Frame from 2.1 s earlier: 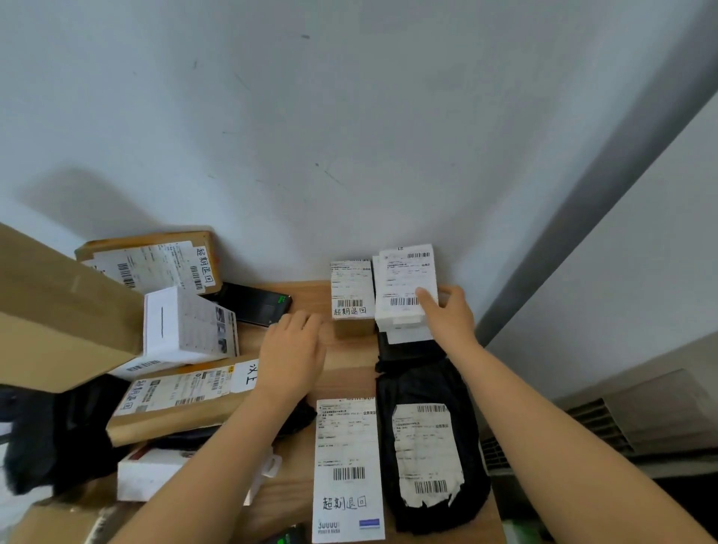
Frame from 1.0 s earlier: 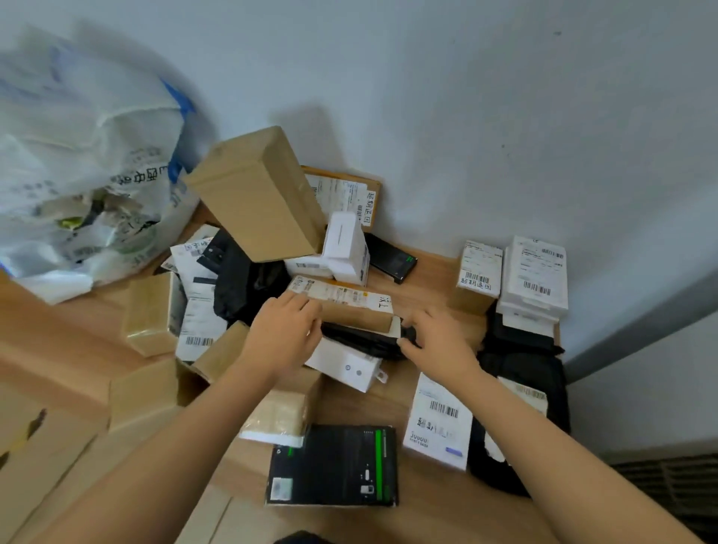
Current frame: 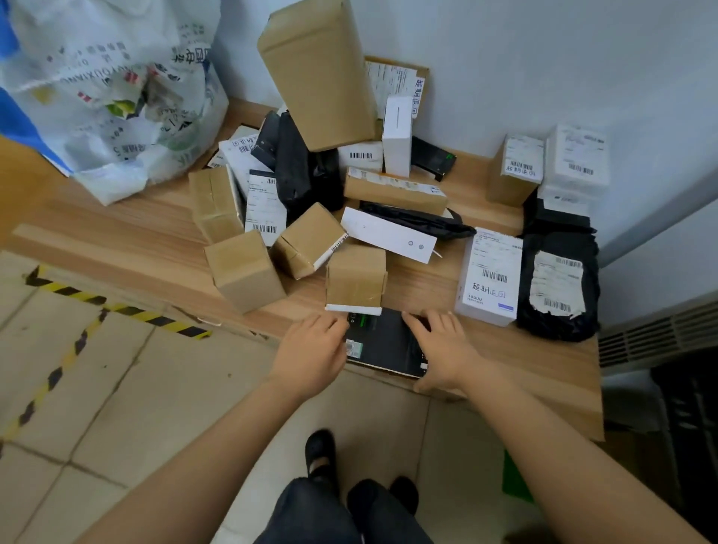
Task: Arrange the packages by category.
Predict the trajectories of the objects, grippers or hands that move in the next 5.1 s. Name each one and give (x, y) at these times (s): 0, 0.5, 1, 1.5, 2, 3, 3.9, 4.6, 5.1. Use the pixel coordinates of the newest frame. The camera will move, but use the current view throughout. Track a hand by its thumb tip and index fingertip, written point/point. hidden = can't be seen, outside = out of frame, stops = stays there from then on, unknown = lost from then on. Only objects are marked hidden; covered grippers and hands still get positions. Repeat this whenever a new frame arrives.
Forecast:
black box with green logo: (385, 342) (418, 355) (437, 352) (466, 350) (461, 359) (507, 402) (552, 274) (565, 268) (573, 267)
left hand: (339, 344)/(342, 331) (400, 376)/(389, 333) (429, 350)/(414, 324) (458, 342)/(446, 316) (453, 369)/(431, 330) (509, 407)/(521, 387) (557, 264)/(543, 239) (541, 272)/(532, 258) (473, 304)/(476, 282)
right hand: (413, 381)/(406, 309) (452, 400)/(447, 338) (494, 413)/(488, 363) (524, 372)/(545, 340) (502, 401)/(531, 347) (552, 415)/(558, 398) (599, 260)/(607, 247) (576, 278)/(572, 268) (499, 309)/(496, 285)

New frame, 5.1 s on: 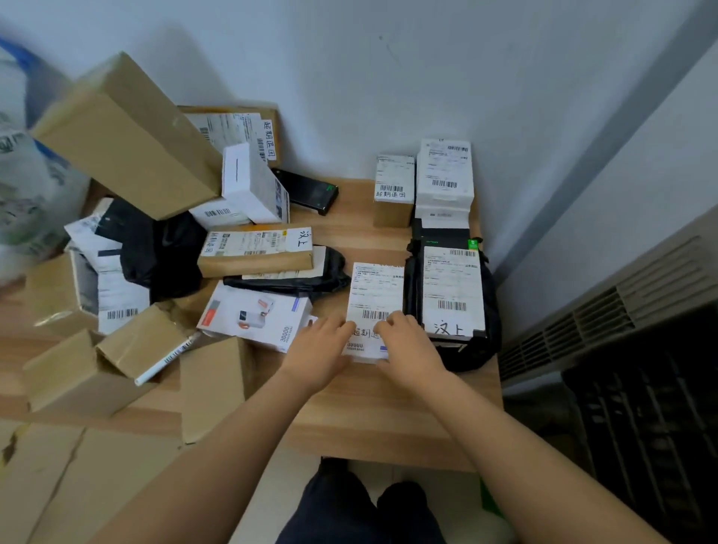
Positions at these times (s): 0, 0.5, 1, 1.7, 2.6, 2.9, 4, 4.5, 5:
white labeled box with blue mark: (375, 307) (396, 266) (412, 277) stops
flat brown box with yellow-marked label: (256, 251) (256, 251) (256, 251) (267, 245) (372, 258) (379, 252) stops
left hand: (351, 353)/(353, 327) (358, 288)/(363, 269) (271, 282)/(270, 268) (225, 249)/(214, 245) (362, 257)/(339, 243) (367, 253)/(364, 244) (253, 329)/(243, 326) (188, 400)/(176, 378) (202, 421)/(205, 390)
right hand: (379, 352)/(375, 325) (390, 282)/(379, 266) (334, 277)/(329, 261) (301, 232)/(321, 242) (389, 269)/(399, 245) (396, 258)/(403, 242) (304, 316)/(299, 307) (235, 379)/(245, 365) (222, 415)/(235, 377)

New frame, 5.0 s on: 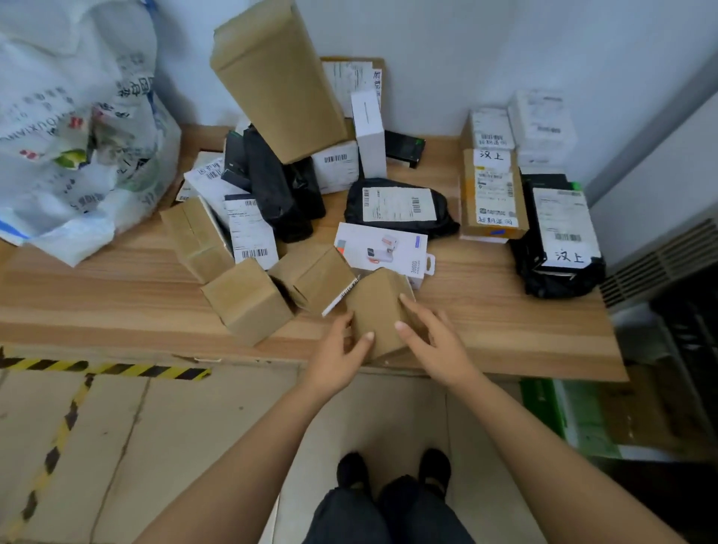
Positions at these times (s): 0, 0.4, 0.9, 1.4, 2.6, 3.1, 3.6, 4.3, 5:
small cardboard box with label: (381, 313) (400, 309) (393, 313) (422, 321) (510, 264) stops
large cardboard box: (279, 81) (279, 81) (279, 81) (279, 81) (279, 81) (279, 81) (279, 81) (281, 78) (302, 152)
left hand: (375, 333)/(357, 314) (399, 312)/(390, 300) (382, 315)/(371, 297) (398, 344)/(409, 320) (483, 266)/(476, 263) (377, 229)/(375, 227) (269, 142)/(267, 143) (233, 27)/(229, 50) (241, 111)/(245, 124)
right hand: (398, 326)/(402, 294) (427, 316)/(433, 292) (405, 313)/(411, 317) (447, 329)/(451, 311) (527, 265)/(521, 255) (439, 221)/(436, 214) (343, 155)/(346, 147) (280, 4)/(301, 13) (328, 131)/(340, 128)

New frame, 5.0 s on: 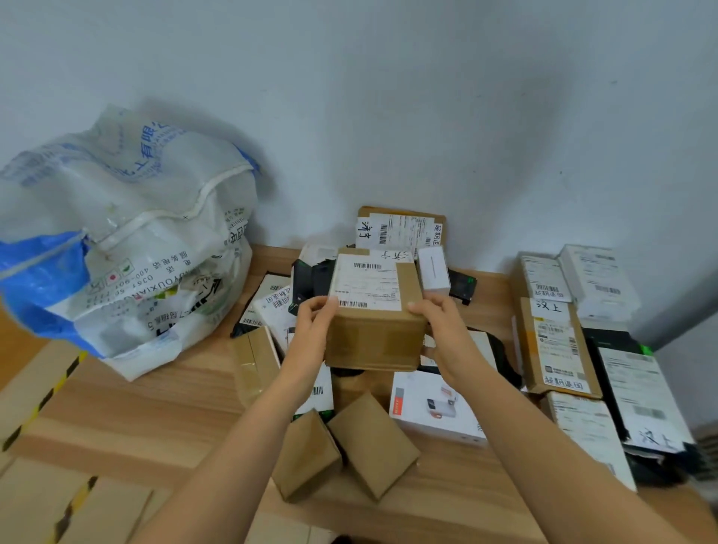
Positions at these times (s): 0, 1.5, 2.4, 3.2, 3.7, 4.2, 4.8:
large cardboard box: (376, 310) (600, 365) (618, 247) (624, 313) (615, 340) stops
left hand: (339, 293)/(335, 295) (556, 335)/(529, 320) (599, 233)/(573, 226) (599, 324)/(574, 299) (597, 343)/(566, 322) (597, 331)/(591, 325) (436, 375)/(431, 380)
right hand: (409, 304)/(417, 296) (684, 380)/(664, 385) (681, 254)/(682, 251) (693, 326)/(693, 312) (680, 353)/(684, 342) (671, 349)/(669, 339) (493, 358)/(486, 349)

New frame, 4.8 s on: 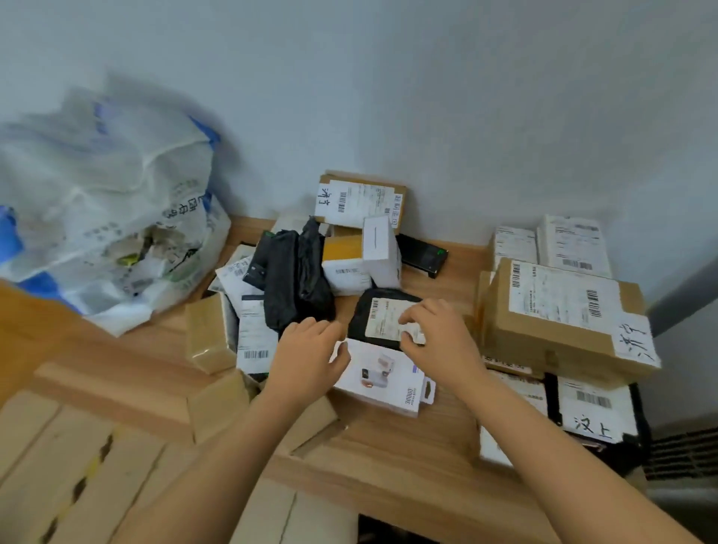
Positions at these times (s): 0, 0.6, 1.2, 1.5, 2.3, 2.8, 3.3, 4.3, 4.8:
small cardboard box with label: (309, 424) (280, 410) (277, 431) (301, 443) (326, 453) (322, 448) (343, 455) (371, 466) (371, 466)
small cardboard box with label: (221, 406) (217, 416) (170, 417) (175, 441) (202, 454) (214, 446) (219, 445) (203, 453) (194, 441)
left hand: (342, 346)/(334, 350) (247, 410)/(233, 386) (219, 425)/(218, 364) (227, 430)/(223, 370) (248, 430)/(240, 373) (255, 422)/(245, 370) (258, 419)/(248, 370) (218, 470)/(222, 412) (217, 470)/(219, 395)
right hand: (404, 332)/(400, 322) (296, 397)/(301, 380) (280, 472)/(309, 406) (326, 449)/(345, 412) (344, 460)/(373, 418) (315, 492)/(371, 414) (366, 479)/(361, 421) (272, 442)/(303, 409) (255, 460)/(274, 426)

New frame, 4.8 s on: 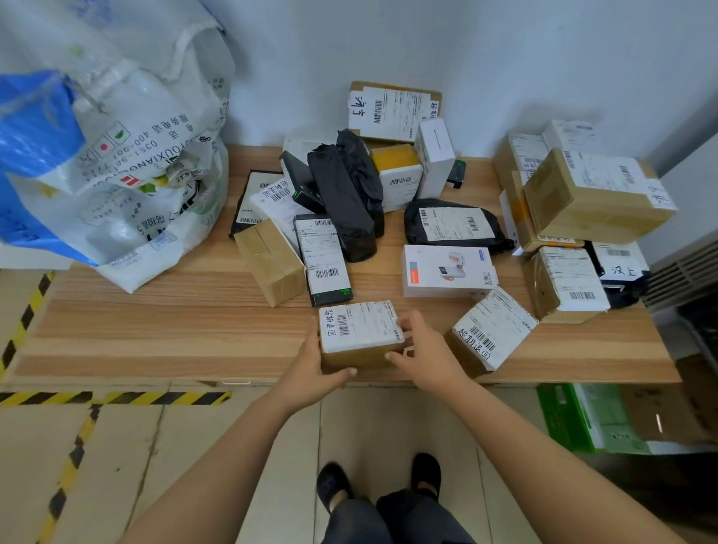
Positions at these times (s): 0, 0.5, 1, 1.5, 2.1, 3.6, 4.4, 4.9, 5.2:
small cardboard box with label: (491, 331) (496, 318) (573, 324) (660, 333) (624, 324) (633, 333) (633, 333) hidden hidden
small cardboard box with label: (360, 334) (367, 330) (433, 301) (486, 310) (500, 344) (547, 255) (585, 274) stops
small taped cardboard box: (270, 261) (270, 261) (270, 261) (270, 261) (270, 261) (270, 261) (270, 261) (275, 263) (240, 277)
left hand: (355, 371)/(324, 310) (367, 368)/(338, 304) (472, 350)/(422, 297) (614, 374)/(538, 332) (675, 403)/(589, 369) (574, 273)/(575, 262) (347, 227)/(340, 222) (297, 249)/(278, 221) (261, 271)/(249, 242)
right hand: (389, 353)/(396, 321) (444, 317)/(491, 305) (546, 352)/(594, 311) (655, 365)/(691, 325) (642, 366)/(656, 318) (632, 275)/(625, 264) (422, 227)/(419, 220) (340, 223)/(346, 209) (323, 241)/(324, 233)

